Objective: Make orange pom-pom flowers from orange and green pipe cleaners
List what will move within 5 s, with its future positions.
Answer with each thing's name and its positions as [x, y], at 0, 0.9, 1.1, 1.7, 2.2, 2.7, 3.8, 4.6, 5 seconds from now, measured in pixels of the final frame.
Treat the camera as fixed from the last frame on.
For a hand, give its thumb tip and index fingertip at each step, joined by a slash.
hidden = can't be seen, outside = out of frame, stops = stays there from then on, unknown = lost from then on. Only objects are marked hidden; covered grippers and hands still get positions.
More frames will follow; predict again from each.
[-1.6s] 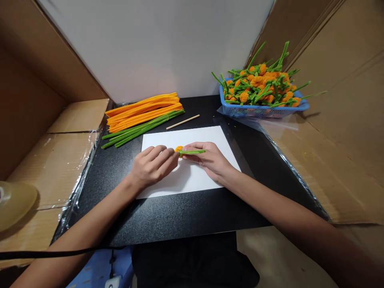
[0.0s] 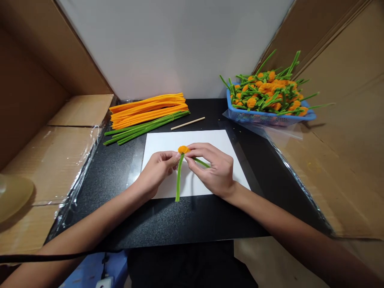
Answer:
orange pipe-cleaner flower with green stem: [182, 154] [182, 154] [183, 155] [186, 155] [184, 155] [187, 157] [186, 161] [181, 155] [185, 155]
left hand: [185, 152]/[181, 166] [183, 153]/[183, 152] [185, 156]/[183, 153] [185, 155]/[190, 149] [186, 159]/[185, 153] [185, 155]/[187, 149] [189, 167]/[186, 157] [185, 158]/[181, 152] [187, 160]/[182, 154]
right hand: [189, 157]/[183, 158] [186, 155]/[186, 155] [187, 156]/[186, 155] [187, 151]/[190, 153] [189, 153]/[188, 154] [189, 152]/[189, 156] [193, 156]/[189, 159] [190, 155]/[185, 156] [191, 157]/[188, 153]

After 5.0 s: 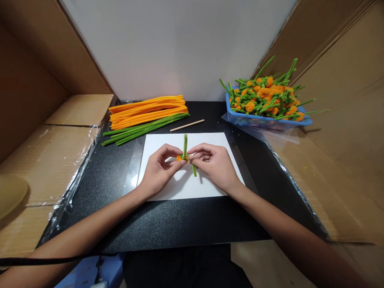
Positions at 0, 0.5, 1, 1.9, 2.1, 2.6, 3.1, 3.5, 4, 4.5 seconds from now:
right hand: [190, 159]/[187, 155] [186, 158]/[182, 153] [184, 159]/[188, 158] [184, 162]/[181, 160] [183, 162]/[181, 160] [183, 159]/[183, 158] [187, 156]/[186, 155] [181, 157]/[185, 156] [184, 158]/[184, 159] [182, 160]/[184, 157]

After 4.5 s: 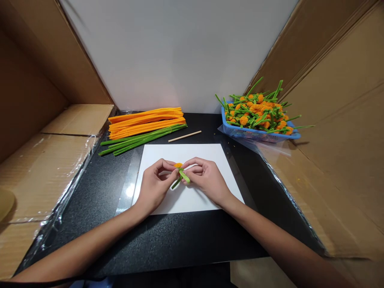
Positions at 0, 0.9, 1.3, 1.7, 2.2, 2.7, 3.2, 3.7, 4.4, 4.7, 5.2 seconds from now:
left hand: [181, 170]/[176, 172] [180, 183]/[187, 171] [186, 186]/[187, 173] [180, 170]/[182, 166] [181, 166]/[179, 165] [182, 169]/[178, 169] [181, 170]/[176, 170] [180, 182]/[183, 181] [182, 173]/[178, 173] [183, 172]/[179, 173] [183, 172]/[181, 170]
right hand: [180, 172]/[182, 169] [186, 171]/[186, 171] [185, 170]/[187, 170] [182, 168]/[183, 168] [183, 170]/[180, 169] [186, 171]/[178, 170] [186, 168]/[182, 170] [188, 175]/[189, 181] [185, 170]/[187, 170] [187, 172]/[187, 172] [185, 167]/[185, 167]

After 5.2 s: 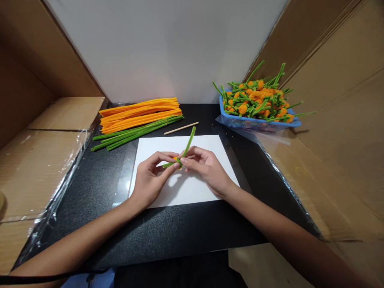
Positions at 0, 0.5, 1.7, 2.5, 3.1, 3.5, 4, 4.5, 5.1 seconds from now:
left hand: [179, 164]/[176, 163] [178, 162]/[175, 161] [176, 161]/[173, 162] [172, 165]/[176, 165] [174, 165]/[179, 161] [179, 165]/[177, 154] [179, 164]/[176, 156] [178, 164]/[172, 159] [177, 162]/[172, 159]
right hand: [181, 159]/[180, 159] [181, 164]/[176, 164] [182, 166]/[172, 166] [180, 164]/[176, 159] [179, 162]/[182, 158] [183, 157]/[181, 157] [182, 159]/[181, 159] [183, 163]/[176, 165] [181, 159]/[182, 157]

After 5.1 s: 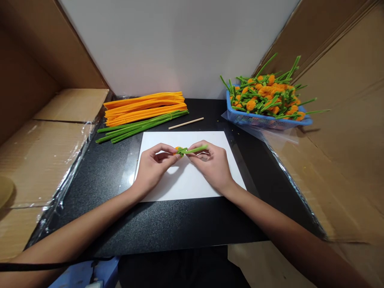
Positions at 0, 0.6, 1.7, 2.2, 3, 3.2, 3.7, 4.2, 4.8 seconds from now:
orange pipe-cleaner flower with green stem: [182, 151] [181, 154] [185, 161] [184, 159] [182, 154] [183, 154] [186, 158] [185, 162] [186, 157]
left hand: [182, 156]/[177, 154] [183, 159]/[177, 153] [185, 165]/[182, 162] [186, 162]/[182, 161] [184, 158]/[178, 156] [185, 160]/[181, 156] [177, 162]/[185, 161] [172, 167]/[182, 167] [177, 162]/[184, 160]
right hand: [186, 154]/[187, 152] [185, 155]/[183, 157] [188, 157]/[183, 162] [189, 155]/[185, 159] [184, 156]/[183, 158] [184, 155]/[185, 154] [185, 158]/[185, 156] [183, 160]/[185, 159] [188, 156]/[188, 157]

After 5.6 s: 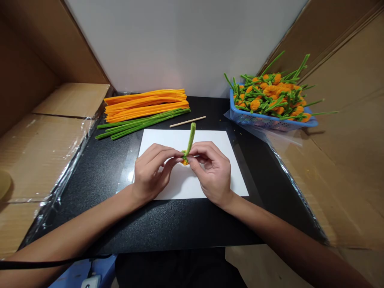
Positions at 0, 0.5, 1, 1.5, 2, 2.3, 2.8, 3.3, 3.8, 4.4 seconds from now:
orange pipe-cleaner flower with green stem: [186, 156] [185, 154] [182, 158] [179, 158] [180, 155] [178, 154] [181, 155] [181, 153] [183, 153] [173, 162]
left hand: [180, 157]/[184, 157] [179, 157]/[181, 154] [185, 160]/[178, 171] [173, 160]/[177, 161] [180, 159]/[178, 165] [178, 156]/[178, 157] [184, 155]/[180, 149] [185, 158]/[180, 151] [179, 160]/[178, 159] [177, 147]/[176, 159]
right hand: [189, 156]/[187, 155] [189, 157]/[188, 155] [186, 168]/[178, 163] [186, 160]/[178, 160] [186, 160]/[179, 158] [184, 158]/[178, 157] [185, 152]/[183, 153] [187, 155]/[187, 156] [183, 154]/[184, 157] [181, 160]/[180, 161]

